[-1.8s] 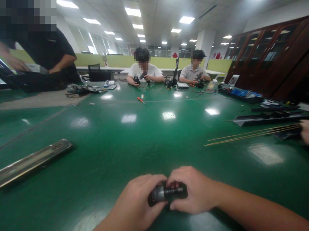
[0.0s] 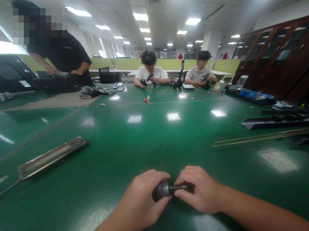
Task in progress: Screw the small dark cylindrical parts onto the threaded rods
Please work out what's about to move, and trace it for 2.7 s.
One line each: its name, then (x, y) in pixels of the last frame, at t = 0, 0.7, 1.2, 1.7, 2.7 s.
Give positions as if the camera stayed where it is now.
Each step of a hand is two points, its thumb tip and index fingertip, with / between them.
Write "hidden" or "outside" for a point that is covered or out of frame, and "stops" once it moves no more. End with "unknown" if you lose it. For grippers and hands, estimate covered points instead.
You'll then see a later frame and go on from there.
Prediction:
metal shaft with gray cylindrical head: (167, 189) (166, 186) (165, 183) (164, 183) (161, 179)
small dark coil spring: (177, 188) (177, 185) (179, 183) (180, 183) (189, 181)
left hand: (165, 194)/(171, 182) (163, 190)/(169, 179) (163, 187)/(168, 181) (161, 186)/(166, 179) (161, 184)/(163, 177)
right hand: (176, 194)/(177, 192) (178, 191)/(179, 190) (178, 189)/(179, 188) (178, 189)/(179, 189) (186, 187)/(187, 187)

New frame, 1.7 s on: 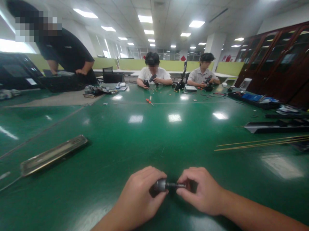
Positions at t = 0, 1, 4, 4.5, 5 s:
small dark coil spring: (181, 185) (191, 185) hidden hidden hidden
right hand: (179, 192)/(180, 192) (188, 191)/(189, 191) outside/(166, 217) outside/(166, 219) (177, 207)/(179, 191)

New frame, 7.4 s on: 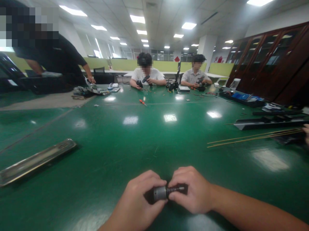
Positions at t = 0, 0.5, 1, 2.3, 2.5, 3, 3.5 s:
metal shaft with gray cylindrical head: (164, 192) (163, 192) (162, 191) (158, 186) (157, 185) (155, 183) (154, 181)
small dark coil spring: (172, 190) (172, 190) (172, 188) (171, 184) (172, 184) (173, 182) (176, 181)
left hand: (161, 196)/(169, 190) (161, 195)/(169, 190) (160, 194)/(167, 188) (157, 189)/(163, 182) (155, 189)/(162, 182) (155, 186)/(161, 181) (152, 184)/(159, 177)
right hand: (169, 197)/(169, 195) (169, 197)/(169, 196) (170, 197)/(169, 194) (171, 191)/(171, 191) (171, 191)/(171, 190) stops

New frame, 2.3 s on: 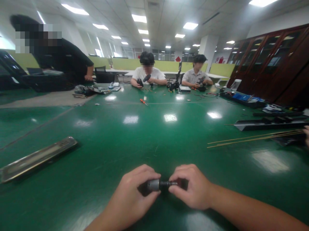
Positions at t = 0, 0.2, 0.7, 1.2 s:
left hand: (156, 188)/(163, 181) (155, 188)/(161, 181) (154, 185)/(160, 180) (152, 183)/(159, 176)

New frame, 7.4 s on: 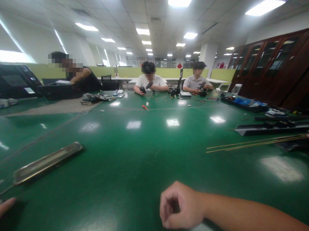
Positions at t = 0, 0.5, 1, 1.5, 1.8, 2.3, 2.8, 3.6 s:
metal shaft with gray cylindrical head: hidden (130, 175) (153, 192) (161, 198) (164, 198) (161, 197) (159, 197) (156, 193)
small dark coil spring: hidden hidden (161, 191) (170, 197) (173, 197) (171, 196) (169, 196) (172, 192)
right hand: outside/(165, 223) (175, 183)/(171, 181) (170, 203)/(166, 181) (169, 206)/(164, 197) (170, 205)/(168, 200) (171, 203)/(169, 199) (172, 203)/(170, 199) (173, 199)/(170, 195)

